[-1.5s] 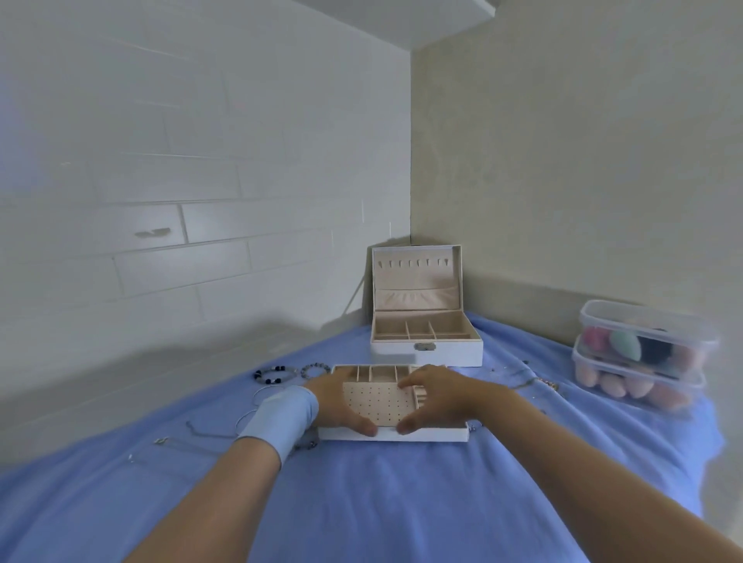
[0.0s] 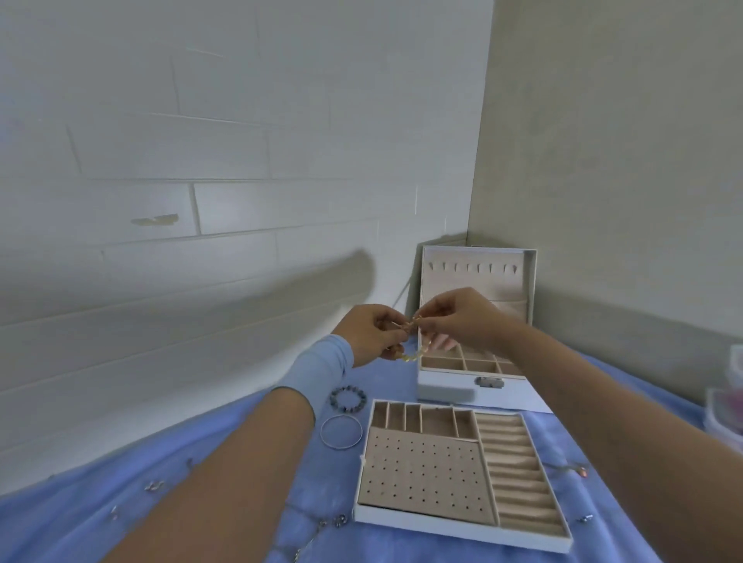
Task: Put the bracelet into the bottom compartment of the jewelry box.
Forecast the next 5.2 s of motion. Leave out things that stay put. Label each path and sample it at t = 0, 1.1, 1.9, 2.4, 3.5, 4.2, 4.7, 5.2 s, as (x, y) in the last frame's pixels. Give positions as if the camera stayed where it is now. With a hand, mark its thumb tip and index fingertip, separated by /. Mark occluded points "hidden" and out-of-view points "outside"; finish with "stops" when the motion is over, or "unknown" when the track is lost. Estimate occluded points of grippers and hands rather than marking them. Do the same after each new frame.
gold bracelet: (410, 345) hidden hidden (443, 366) stops
thin silver bangle: (341, 432) (341, 432) (341, 432) (413, 326) hidden hidden hidden hidden
thin silver bangle: (269, 470) (269, 470) (269, 470) (269, 470) (269, 470) (269, 470) (270, 466) (331, 373)
left hand: (401, 339)/(405, 332) (391, 366)/(395, 366) (326, 392)/(328, 391) (405, 322)/(407, 314) (424, 335)/(417, 317) (274, 464)/(281, 441) (276, 443)/(278, 445) (324, 353)/(326, 357)
right hand: (423, 325)/(420, 326) (411, 349)/(402, 350) (350, 395)/(350, 402) (433, 320)/(427, 322) (431, 324)/(423, 325) (309, 438)/(309, 427) (303, 431)/(301, 433) (344, 370)/(345, 369)

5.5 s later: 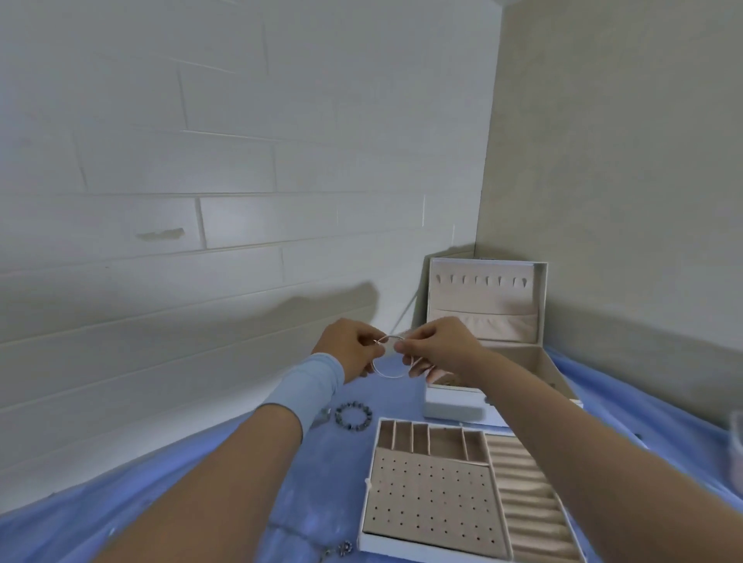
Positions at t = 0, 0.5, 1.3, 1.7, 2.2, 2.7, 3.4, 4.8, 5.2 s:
thin silver bangle: (392, 358) (448, 348) (444, 366) stops
gray beaded bracelet: (353, 416) (353, 416) (353, 416) (353, 416) (350, 407) (420, 362) (522, 383) hidden hidden
black and clear beaded bracelet: (298, 412) (298, 412) (298, 412) (298, 412) (298, 412) (298, 412) (298, 412) (309, 418) (356, 375)
left hand: (379, 348)/(385, 340) (441, 344)/(432, 328) (430, 354)/(421, 337) (344, 387)/(353, 395) (335, 409)/(348, 392) (405, 351)/(411, 347) (517, 383)/(524, 388) (295, 429)/(308, 426) (349, 359)/(355, 356)
right hand: (397, 347)/(403, 354) (458, 340)/(458, 341) (448, 351)/(441, 352) (368, 387)/(360, 393) (355, 406)/(366, 414) (434, 356)/(430, 349) (549, 375)/(532, 381) (326, 423)/(319, 422) (371, 360)/(369, 358)

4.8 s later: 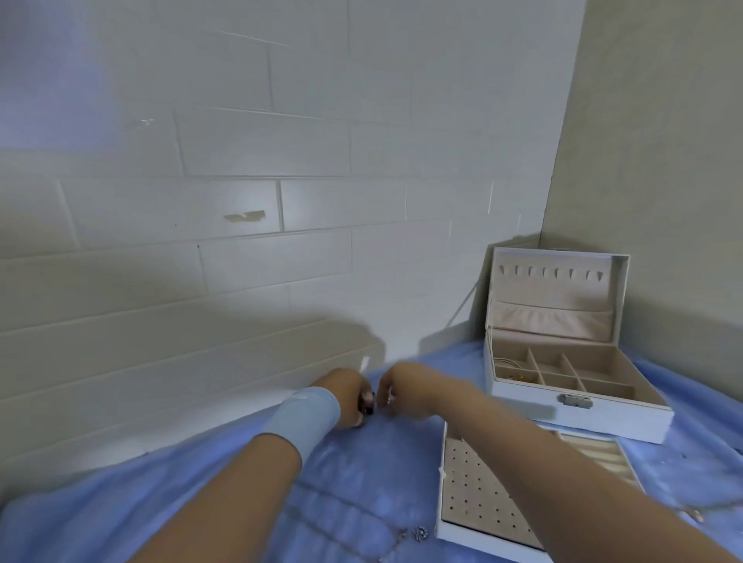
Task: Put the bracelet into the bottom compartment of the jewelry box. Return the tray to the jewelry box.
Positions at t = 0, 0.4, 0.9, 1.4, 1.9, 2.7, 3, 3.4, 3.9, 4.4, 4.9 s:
white jewelry tray with beige lining: (517, 493) (517, 493) (517, 493) (517, 493) (517, 493) (517, 493) (512, 470) (548, 385) (564, 362) (560, 363) (570, 366)
black and clear beaded bracelet: (370, 404) (419, 364) (560, 349) (596, 361) (589, 366) (629, 391) (629, 391) hidden hidden hidden hidden
left hand: (358, 413)/(369, 412) (413, 347)/(420, 345) (555, 337)/(559, 334) (581, 350)/(587, 348) (590, 368)/(583, 360) (528, 463)/(494, 400) (510, 558)/(491, 428) (561, 438)/(534, 360) (562, 383)/(545, 342) (546, 382)/(528, 353) (481, 369)/(487, 365)
right hand: (388, 409)/(380, 408) (436, 350)/(433, 348) (572, 332)/(571, 328) (614, 344)/(603, 342) (608, 362)/(600, 365) (570, 495)/(558, 436) outside/(551, 450) (622, 450)/(594, 386) (613, 392)/(596, 358) (587, 388)/(575, 359) (531, 378)/(514, 381)

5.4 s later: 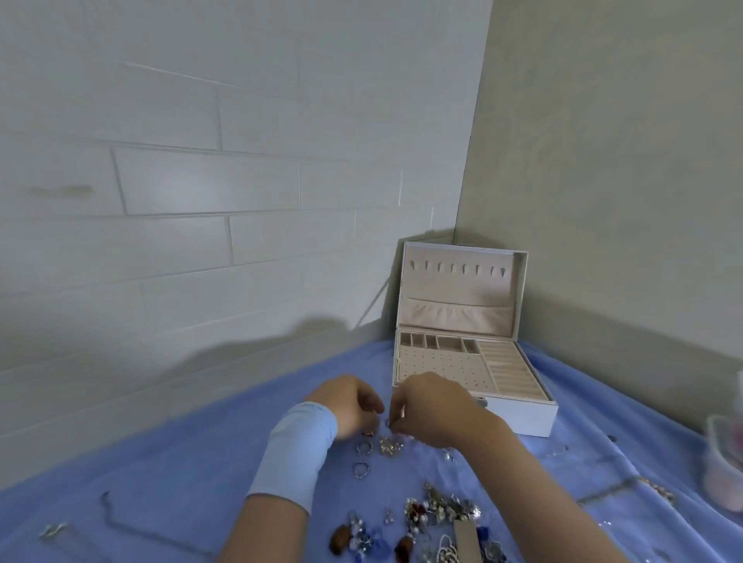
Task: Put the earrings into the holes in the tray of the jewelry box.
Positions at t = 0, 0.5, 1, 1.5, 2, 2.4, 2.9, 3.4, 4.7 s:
thin metal ring: (407, 392) (431, 352) (510, 370) (508, 383) stops
gold ring: (369, 428) (369, 428) (369, 428) (369, 428) (369, 428) (378, 405) (391, 375) (499, 366) hidden
left hand: (374, 417)/(384, 411) (422, 357)/(430, 354) (494, 374)/(504, 368) (507, 378)/(510, 374) (404, 377)/(412, 376) (369, 428)/(372, 426) (387, 371)/(388, 386) (487, 361)/(494, 366) (474, 375)/(481, 368)
right hand: (392, 425)/(390, 424) (440, 352)/(437, 360) (515, 370)/(515, 376) (520, 380)/(520, 385) (436, 376)/(430, 382) (387, 428)/(366, 428) (400, 376)/(395, 379) (502, 365)/(505, 361) (501, 381)/(488, 380)

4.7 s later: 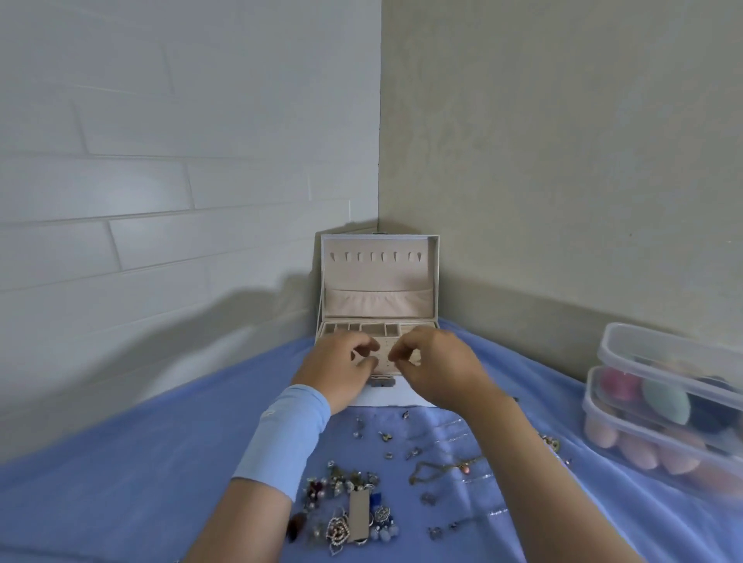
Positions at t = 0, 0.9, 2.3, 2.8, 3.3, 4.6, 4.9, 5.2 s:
ornate gold ring: hidden (295, 398) (417, 345) (417, 353) hidden hidden (419, 354) (419, 354)
silver ring: (275, 440) (275, 440) (275, 440) (275, 440) (275, 440) (336, 326) (392, 298) (411, 320)
left hand: (374, 355)/(382, 348) (291, 403)/(294, 399) (408, 338)/(418, 334) (410, 350)/(417, 350) (331, 349)/(337, 351) (327, 323)/(336, 323) (390, 299)/(395, 296) (409, 320)/(409, 320)
right hand: (400, 358)/(389, 359) (303, 403)/(300, 406) (427, 346)/(427, 347) (428, 347)/(419, 355) (359, 353)/(350, 361) (345, 322)/(340, 327) (397, 302)/(396, 297) (417, 319)/(410, 317)

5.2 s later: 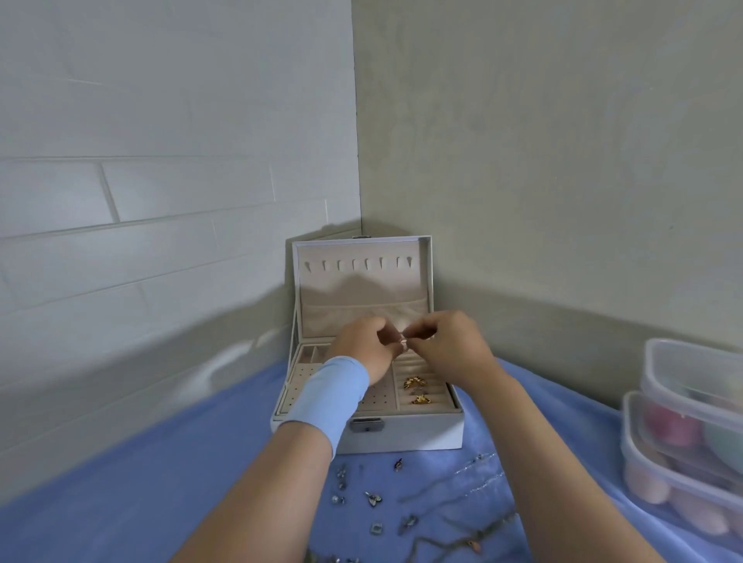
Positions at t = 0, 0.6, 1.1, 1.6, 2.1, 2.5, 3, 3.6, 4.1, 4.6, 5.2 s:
silver ring: (403, 341) (409, 360) stops
silver ring: hidden hidden hidden hidden (223, 520) (273, 419) (378, 337) (410, 353) hidden hidden hidden
left hand: (400, 341)/(401, 341) (403, 357)/(410, 357) (364, 363)/(360, 357) (228, 541)/(229, 525) (228, 509)/(217, 527) (273, 421)/(272, 418) (377, 335)/(382, 334) (404, 349)/(410, 349) (384, 355)/(390, 350) (224, 482)/(239, 485) outside
right hand: (410, 340)/(402, 338) (421, 353)/(409, 358) (372, 358)/(361, 359) (222, 543)/(227, 522) (226, 523)/(225, 520) (278, 424)/(279, 418) (381, 338)/(383, 338) (415, 350)/(411, 350) (400, 343)/(393, 345) (246, 493)/(249, 502) outside

